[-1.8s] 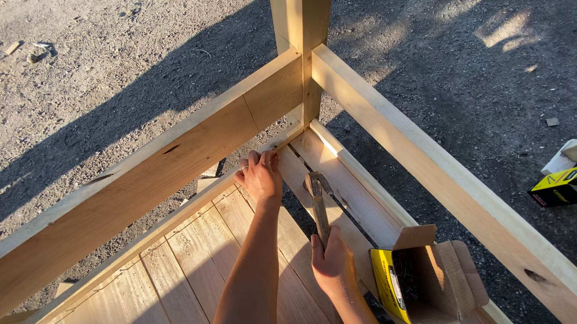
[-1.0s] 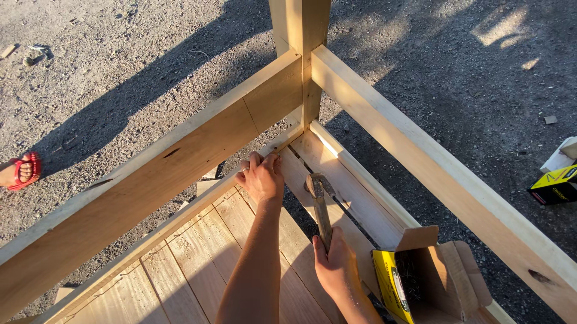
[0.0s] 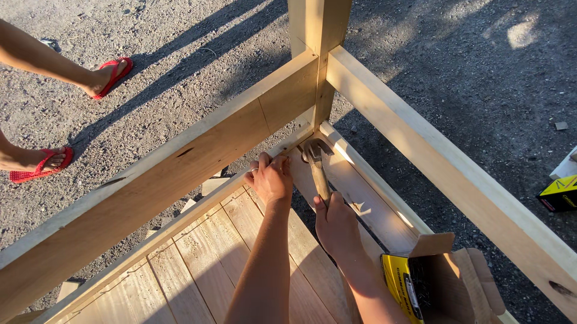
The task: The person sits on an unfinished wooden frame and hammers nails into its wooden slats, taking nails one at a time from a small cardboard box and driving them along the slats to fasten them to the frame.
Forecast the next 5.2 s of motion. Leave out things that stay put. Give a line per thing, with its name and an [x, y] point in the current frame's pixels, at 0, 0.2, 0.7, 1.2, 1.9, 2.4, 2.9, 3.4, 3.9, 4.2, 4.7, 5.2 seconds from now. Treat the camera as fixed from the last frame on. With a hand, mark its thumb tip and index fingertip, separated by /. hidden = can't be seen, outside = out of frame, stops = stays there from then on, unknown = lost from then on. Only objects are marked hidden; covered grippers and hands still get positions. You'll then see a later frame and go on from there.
claw hammer with wooden handle: [322, 187] [325, 196] [325, 193] [306, 181] [344, 206] [459, 242] [531, 323] [516, 316] [506, 302] [497, 291] [531, 323] outside
left hand: [287, 162]/[285, 161] [286, 160]/[284, 160] [306, 200]/[296, 176] [305, 196]/[294, 176] [292, 199]/[293, 180] [429, 234]/[442, 235] [442, 258]/[438, 253] [415, 256]/[409, 248] [410, 248]/[405, 241] [421, 256]/[412, 243] [452, 308]/[452, 292] outside/[515, 306]
right hand: [316, 197]/[327, 204] [320, 207]/[331, 213] [319, 204]/[331, 210] [300, 189]/[314, 193] [334, 209]/[340, 219] [443, 261]/[453, 251] outside/[501, 313] [504, 319]/[500, 308] [490, 306]/[491, 300] [483, 298]/[487, 291] [489, 317]/[499, 320] outside

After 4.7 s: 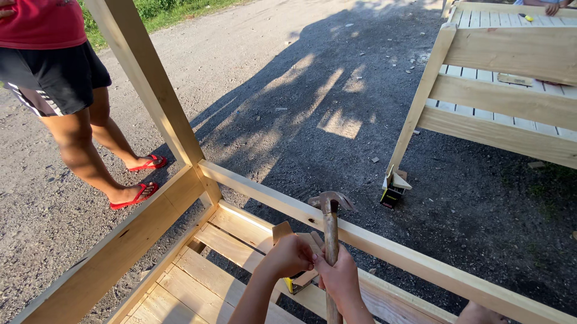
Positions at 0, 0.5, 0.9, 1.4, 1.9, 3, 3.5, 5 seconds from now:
claw hammer with wooden handle: [331, 248] [339, 246] [337, 247] [331, 242] [294, 254] [265, 258] [258, 274] [318, 296]
small metal nail: hidden [321, 251] [318, 253] [309, 246] [246, 246] [219, 250] [229, 260] [280, 280]
left hand: [312, 269]/[310, 260] [320, 258]/[314, 240] [315, 260]/[312, 247] [306, 242]/[307, 245] [242, 244]/[245, 241] [220, 247]/[220, 250] [229, 257]/[232, 258] [280, 281]/[279, 279]
right hand: [313, 255]/[321, 256] [321, 249]/[327, 247] [319, 252]/[323, 249] [311, 246]/[321, 242] [278, 261]/[282, 263] [259, 264]/[267, 264] [253, 281]/[262, 279] [312, 300]/[319, 300]

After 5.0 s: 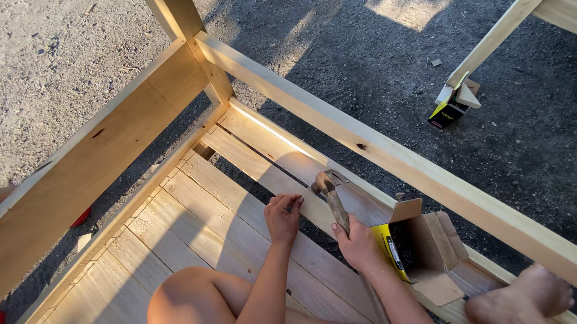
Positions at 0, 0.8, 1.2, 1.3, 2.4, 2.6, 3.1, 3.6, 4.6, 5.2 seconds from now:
claw hammer with wooden handle: [342, 220] [341, 222] [344, 226] [345, 225] [334, 227] [349, 217] [427, 211] [410, 218] [329, 223] [321, 233]
small metal nail: hidden hidden hidden hidden hidden hidden hidden hidden [285, 205] [284, 226]
left hand: [300, 198]/[299, 197] [300, 200]/[299, 199] [303, 202]/[302, 200] [304, 202]/[302, 201] [287, 206]/[290, 193] [289, 199]/[291, 189] [412, 238]/[414, 232] [394, 245]/[399, 228] [276, 208]/[283, 206] [279, 230]/[284, 223]
right hand: [334, 223]/[341, 223] [334, 227]/[344, 229] [340, 235]/[347, 232] [340, 235]/[350, 235] [328, 234]/[336, 233] [340, 223]/[353, 232] [415, 232]/[410, 216] [408, 238]/[408, 227] [324, 239]/[330, 228] [319, 248]/[327, 245]

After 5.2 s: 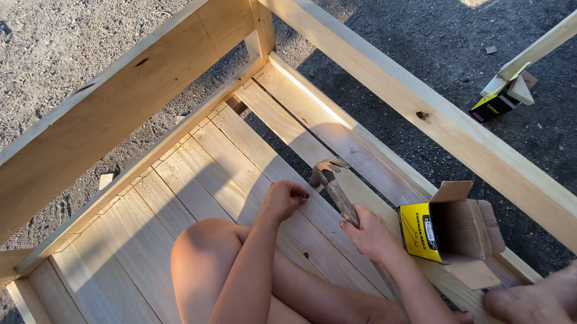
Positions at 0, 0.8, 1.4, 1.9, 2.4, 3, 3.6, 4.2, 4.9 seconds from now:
claw hammer with wooden handle: [347, 210] [347, 211] [350, 214] [349, 227] [348, 225] [348, 205] [441, 186] [392, 91] [172, 155]
yellow cardboard nail box: [445, 232] [445, 232] [445, 232] [445, 232] [445, 232] [445, 232] [435, 249] [328, 144] [164, 188]
left hand: [301, 200]/[307, 194] [299, 199]/[305, 195] [298, 198]/[305, 196] [300, 200]/[304, 195] [295, 194]/[297, 188] [280, 187]/[291, 174] [436, 214]/[420, 212] [272, 94]/[271, 116] outside/[141, 319]
right hand: [343, 223]/[351, 222] [342, 224]/[349, 223] [343, 221]/[354, 224] [345, 234]/[354, 229] [343, 231]/[352, 227] [343, 215]/[353, 211] [428, 198]/[443, 181] [351, 121]/[380, 75] [170, 174]/[177, 157]

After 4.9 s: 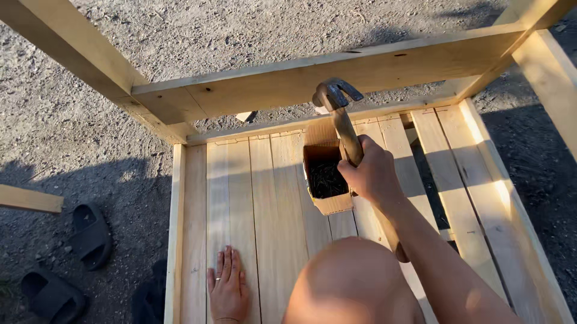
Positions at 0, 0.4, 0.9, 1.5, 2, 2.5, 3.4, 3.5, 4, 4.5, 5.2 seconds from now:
claw hammer with wooden handle: [353, 151] [312, 145] [364, 217] [275, 229] [268, 192] [282, 269] [291, 294] [290, 288] outside outside [298, 309]
yellow cardboard nail box: [326, 169] [288, 165] [318, 236] [250, 252] [248, 223] [256, 299] [243, 304] [236, 308] outside outside outside
left hand: [242, 268]/[234, 243] [237, 270]/[231, 245] [244, 264]/[235, 234] [217, 303]/[215, 273] [211, 314]/[208, 284] [178, 323]/[146, 311] [252, 307]/[247, 288] [242, 308]/[236, 289] outside outside outside/[251, 322]
right hand: [343, 164]/[352, 154] [304, 156]/[309, 146] [343, 222]/[355, 210] [266, 243]/[272, 229] [259, 206]/[263, 190] [267, 287]/[271, 268] [262, 296]/[278, 298] [264, 291]/[280, 293] outside outside [268, 304]/[283, 307]

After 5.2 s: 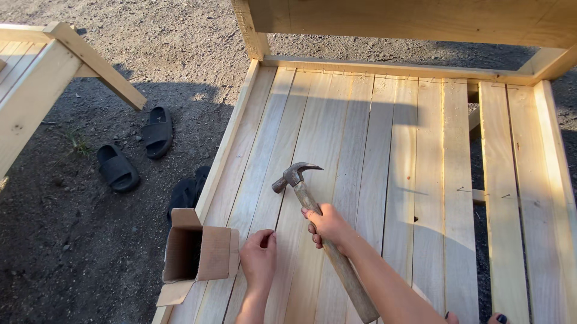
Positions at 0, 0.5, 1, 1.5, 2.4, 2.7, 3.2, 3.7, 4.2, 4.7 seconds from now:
claw hammer with wooden handle: [319, 221] [430, 215] [473, 220] [463, 224] [467, 222] [482, 219] [467, 230] [476, 228] [445, 208] [302, 242]
small metal nail: [273, 232] [345, 208] [418, 183] [433, 191] [434, 194] [437, 197] [435, 197] [432, 184] stops
left hand: [273, 232]/[271, 229] [357, 222]/[361, 222] [398, 184]/[396, 180] [415, 194]/[414, 194] [417, 197]/[415, 196] [421, 201]/[417, 196] [421, 200]/[417, 196] [393, 195]/[398, 178] [347, 186]/[356, 179] [220, 222]/[217, 218]
right hand: [295, 206]/[306, 216] [413, 205]/[419, 215] [455, 205]/[460, 212] [446, 213]/[454, 219] [451, 213]/[454, 221] [469, 221]/[482, 236] [456, 237]/[466, 252] [463, 231]/[470, 241] [431, 200]/[434, 216] [285, 249]/[288, 242]

